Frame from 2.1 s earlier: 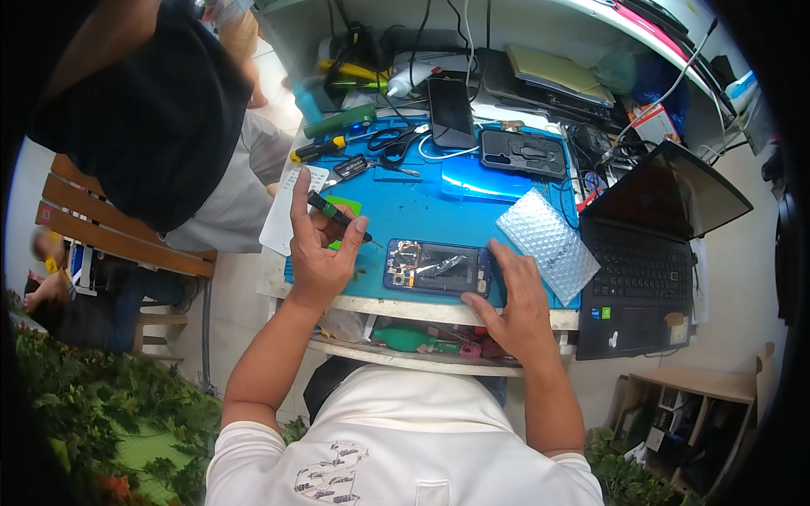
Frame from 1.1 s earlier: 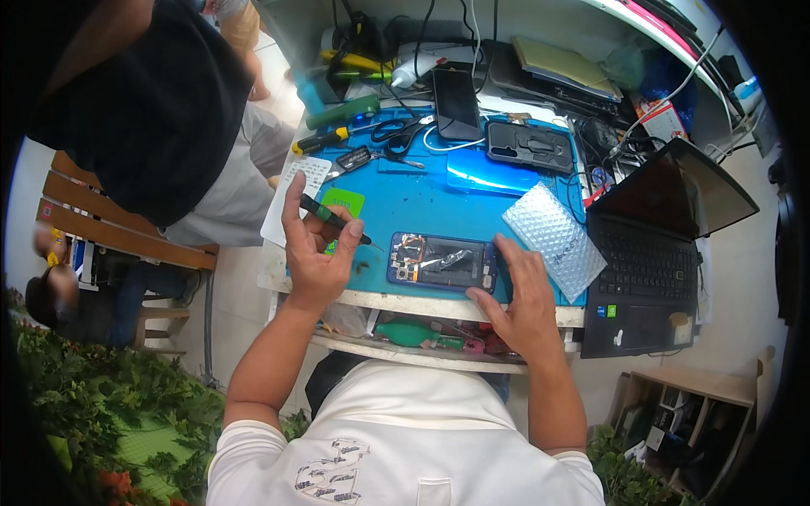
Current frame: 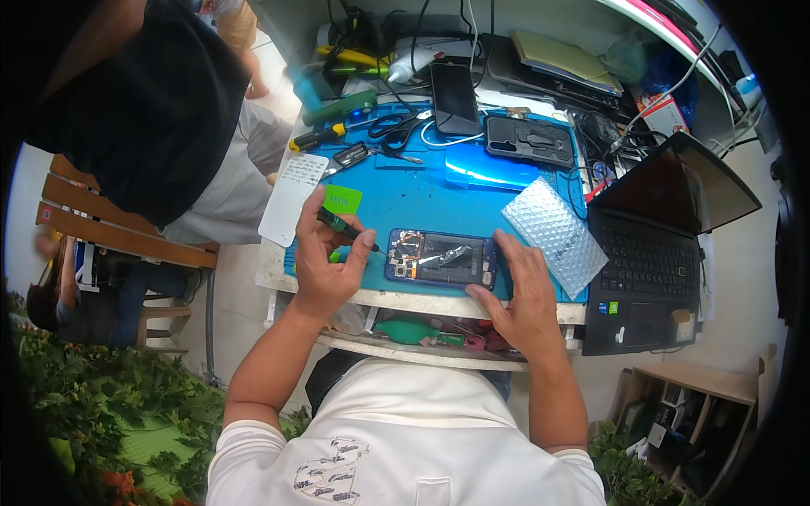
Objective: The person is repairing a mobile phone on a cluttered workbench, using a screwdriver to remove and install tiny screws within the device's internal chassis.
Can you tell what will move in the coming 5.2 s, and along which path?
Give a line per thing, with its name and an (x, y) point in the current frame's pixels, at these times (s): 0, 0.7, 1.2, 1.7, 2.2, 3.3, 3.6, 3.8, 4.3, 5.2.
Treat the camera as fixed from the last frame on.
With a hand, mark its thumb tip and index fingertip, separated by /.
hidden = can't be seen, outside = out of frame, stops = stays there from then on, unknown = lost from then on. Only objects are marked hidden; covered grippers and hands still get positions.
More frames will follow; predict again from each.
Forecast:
black and green precision screwdriver: (346, 229) hidden hidden (353, 219) (371, 160) (383, 175) stops
left hand: (372, 239)/(324, 189) (365, 246)/(383, 229) (381, 249)/(414, 230) (372, 233)/(365, 163) (393, 176)/(350, 103) (410, 185)/(370, 126) stops

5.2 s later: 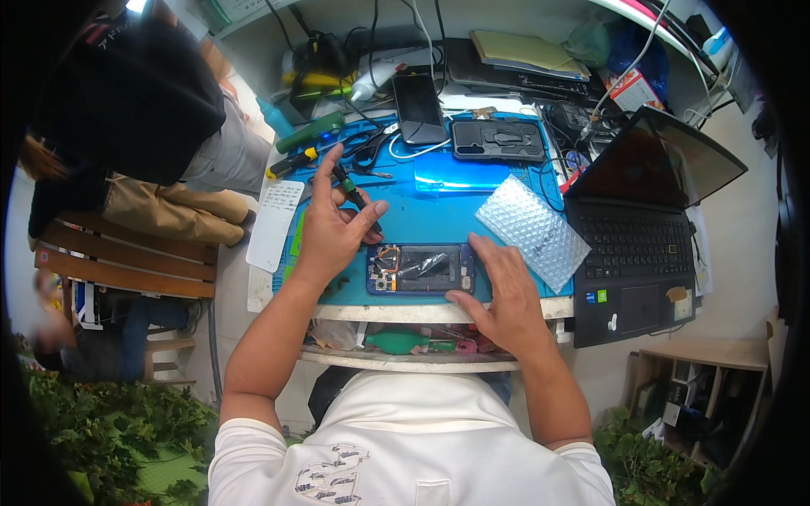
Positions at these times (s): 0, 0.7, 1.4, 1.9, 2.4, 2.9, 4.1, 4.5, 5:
black and green precision screwdriver: (356, 197) (357, 197) (359, 197) (364, 196) (354, 195) (363, 201) hidden (360, 200) (373, 169)
left hand: (384, 205)/(338, 149) (386, 207)/(337, 149) (389, 207)/(340, 150) (396, 207)/(348, 148) (386, 203)/(333, 149) (395, 212)/(344, 154) (383, 238)/(421, 209) (378, 216)/(362, 149) (391, 180)/(358, 112)

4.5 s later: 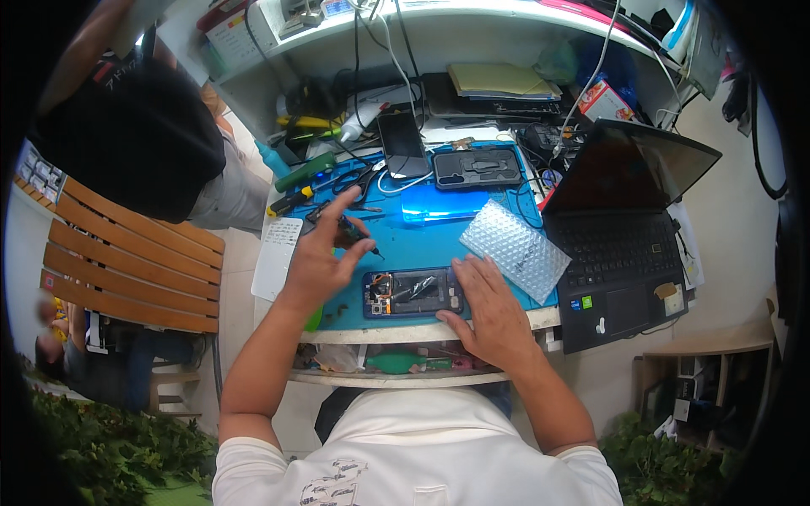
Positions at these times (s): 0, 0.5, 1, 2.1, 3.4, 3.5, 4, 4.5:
black and green precision screwdriver: (354, 233) (364, 204) (354, 213) (358, 224) (363, 223) (361, 224) (360, 223) (354, 225)
pink plastic packet: hidden hidden hidden (248, 7) (192, 30) (195, 31) (236, 23) (280, 19)
left hand: (372, 246)/(354, 186) (382, 212)/(348, 153) (374, 226)/(329, 171) (385, 236)/(339, 186) (388, 236)/(346, 182) (387, 237)/(346, 182) (385, 236)/(343, 184) (379, 234)/(337, 185)
right hand: (442, 315)/(457, 261) (441, 316)/(458, 261) (450, 315)/(464, 263) outside outside outside outside outside

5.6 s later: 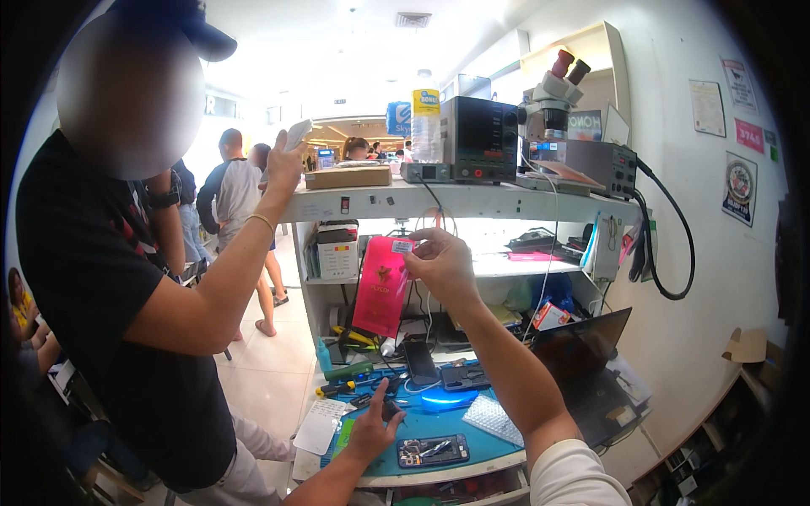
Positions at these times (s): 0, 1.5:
right hand: (403, 254)/(406, 241) (397, 271)/(400, 252)

